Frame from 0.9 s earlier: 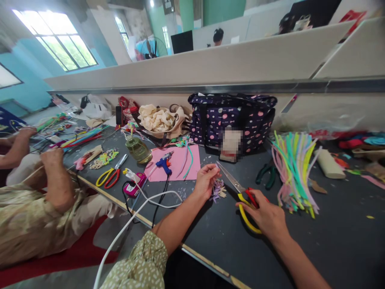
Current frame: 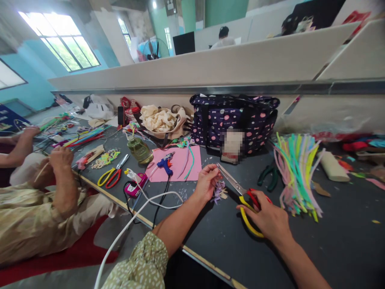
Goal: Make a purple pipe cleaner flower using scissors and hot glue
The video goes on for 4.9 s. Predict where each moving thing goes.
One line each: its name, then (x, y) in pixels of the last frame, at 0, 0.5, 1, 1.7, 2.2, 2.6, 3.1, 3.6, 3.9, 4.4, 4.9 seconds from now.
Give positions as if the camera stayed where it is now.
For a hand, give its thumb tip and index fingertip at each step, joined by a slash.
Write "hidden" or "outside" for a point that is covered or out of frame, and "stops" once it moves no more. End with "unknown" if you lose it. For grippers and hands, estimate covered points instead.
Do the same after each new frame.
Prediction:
scissors with red and yellow handles: (244, 197) (243, 198) (243, 198) (247, 193) (248, 193) (251, 196) (248, 205) stops
left hand: (219, 170)/(216, 168) (220, 171)/(217, 169) (221, 171)/(217, 169) (220, 171)/(217, 168) (218, 170)/(216, 167) (213, 169)/(212, 166) (217, 173)/(221, 170) (211, 186)/(216, 182) (206, 186)/(209, 185) (199, 180)/(200, 182) (201, 176)/(198, 164)
right hand: (240, 204)/(250, 194) (241, 204)/(250, 195) (241, 205)/(251, 196) (242, 201)/(254, 193) (249, 200)/(259, 195) (253, 203)/(262, 199) (253, 209)/(264, 216) (253, 206)/(262, 210) (264, 210)/(268, 213) (375, 276)/(377, 288) (306, 207)/(303, 206)

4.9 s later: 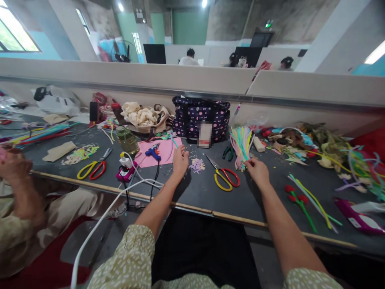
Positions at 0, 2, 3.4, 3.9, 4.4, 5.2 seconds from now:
long purple pipe cleaner: hidden hidden (240, 161) (260, 144) (268, 141) (241, 159)
bundle of pastel pipe cleaners: (242, 145) (242, 145) (242, 145) (244, 151) (246, 155) (246, 155)
right hand: (247, 163)/(246, 164) (249, 158)/(251, 162) (242, 166)/(241, 171) (272, 143)/(271, 143) (287, 120)/(286, 121) (255, 108)/(253, 116)

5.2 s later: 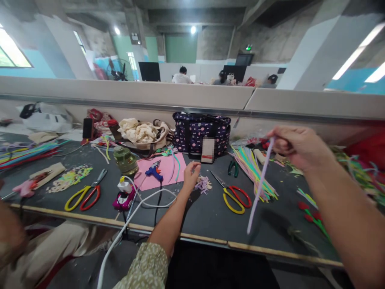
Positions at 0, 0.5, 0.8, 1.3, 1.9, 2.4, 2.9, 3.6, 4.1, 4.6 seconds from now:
long purple pipe cleaner: (260, 183) (210, 208) (207, 202) (210, 180) (203, 184) (205, 184) (209, 184) (208, 184) stops
left hand: (199, 166)/(200, 165) (206, 170)/(209, 175) (214, 178)/(213, 180) (214, 176)/(213, 180) (211, 174)/(212, 178) (213, 174)/(212, 178) (214, 175)/(213, 179) (213, 174)/(213, 174) (210, 171)/(209, 169) (211, 171)/(210, 169)
right hand: (271, 129)/(267, 136) (209, 164)/(208, 169) (217, 166)/(215, 169) (230, 169)/(231, 163) (218, 176)/(215, 173) (217, 175)/(215, 172) (218, 173)/(218, 174) (217, 174)/(213, 171) (213, 177)/(210, 174) (213, 178)/(209, 177)

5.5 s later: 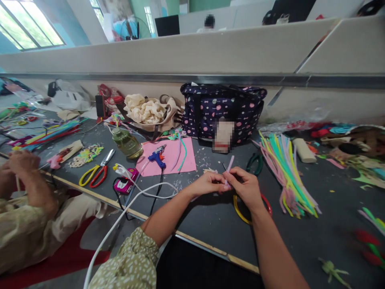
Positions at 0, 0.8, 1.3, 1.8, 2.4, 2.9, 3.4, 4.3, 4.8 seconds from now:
long purple pipe cleaner: (227, 174) (221, 173) (218, 169) (222, 172) (221, 167) (220, 168) (211, 171) (218, 183) (218, 184)
left hand: (229, 189)/(228, 189) (221, 174)/(221, 173) (218, 169)/(217, 170) (221, 175)/(220, 175) (219, 170)/(217, 170) (221, 172)/(217, 172) (213, 165)/(209, 165) (222, 175)/(223, 171) (223, 178)/(222, 173)
right hand: (226, 175)/(227, 178) (239, 168)/(240, 168) (225, 173)/(226, 172) (230, 171)/(231, 174) (223, 173)/(223, 172) (220, 174)/(221, 172) (209, 181)/(212, 177) (224, 174)/(224, 180) (228, 172)/(228, 177)

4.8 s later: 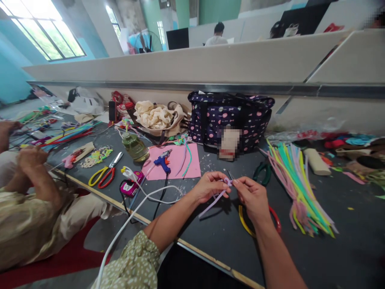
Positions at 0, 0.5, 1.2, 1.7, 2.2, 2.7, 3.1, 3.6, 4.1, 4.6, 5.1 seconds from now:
long purple pipe cleaner: (223, 192) (221, 190) (213, 201) (210, 204) (219, 212) (222, 221) (210, 230) (212, 207) (215, 214) stops
left hand: (228, 187)/(227, 181) (229, 185)/(227, 181) (220, 201)/(218, 193) (214, 205)/(212, 196) (223, 219)/(220, 210) (224, 232)/(221, 223) (218, 225)/(216, 222) (218, 214)/(215, 215) (217, 216)/(216, 218) (221, 215)/(219, 216) (221, 211)/(218, 212)
right hand: (233, 181)/(234, 186) (234, 183)/(231, 181) (225, 195)/(221, 197) (219, 200)/(216, 200) (227, 213)/(223, 212) (231, 219)/(227, 218) (225, 217)/(215, 214) (221, 209)/(213, 201) (221, 214)/(215, 211) (223, 210)/(220, 211) (225, 205)/(221, 208)

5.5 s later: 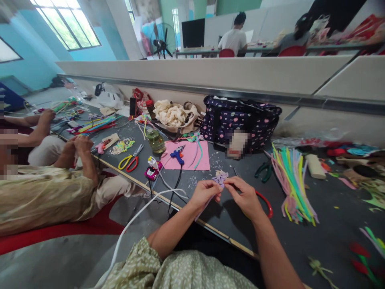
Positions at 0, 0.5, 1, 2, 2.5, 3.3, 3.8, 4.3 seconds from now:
long purple pipe cleaner: (219, 188) (221, 183) (219, 202) (219, 198) (220, 198) (219, 197) (220, 195) (226, 190)

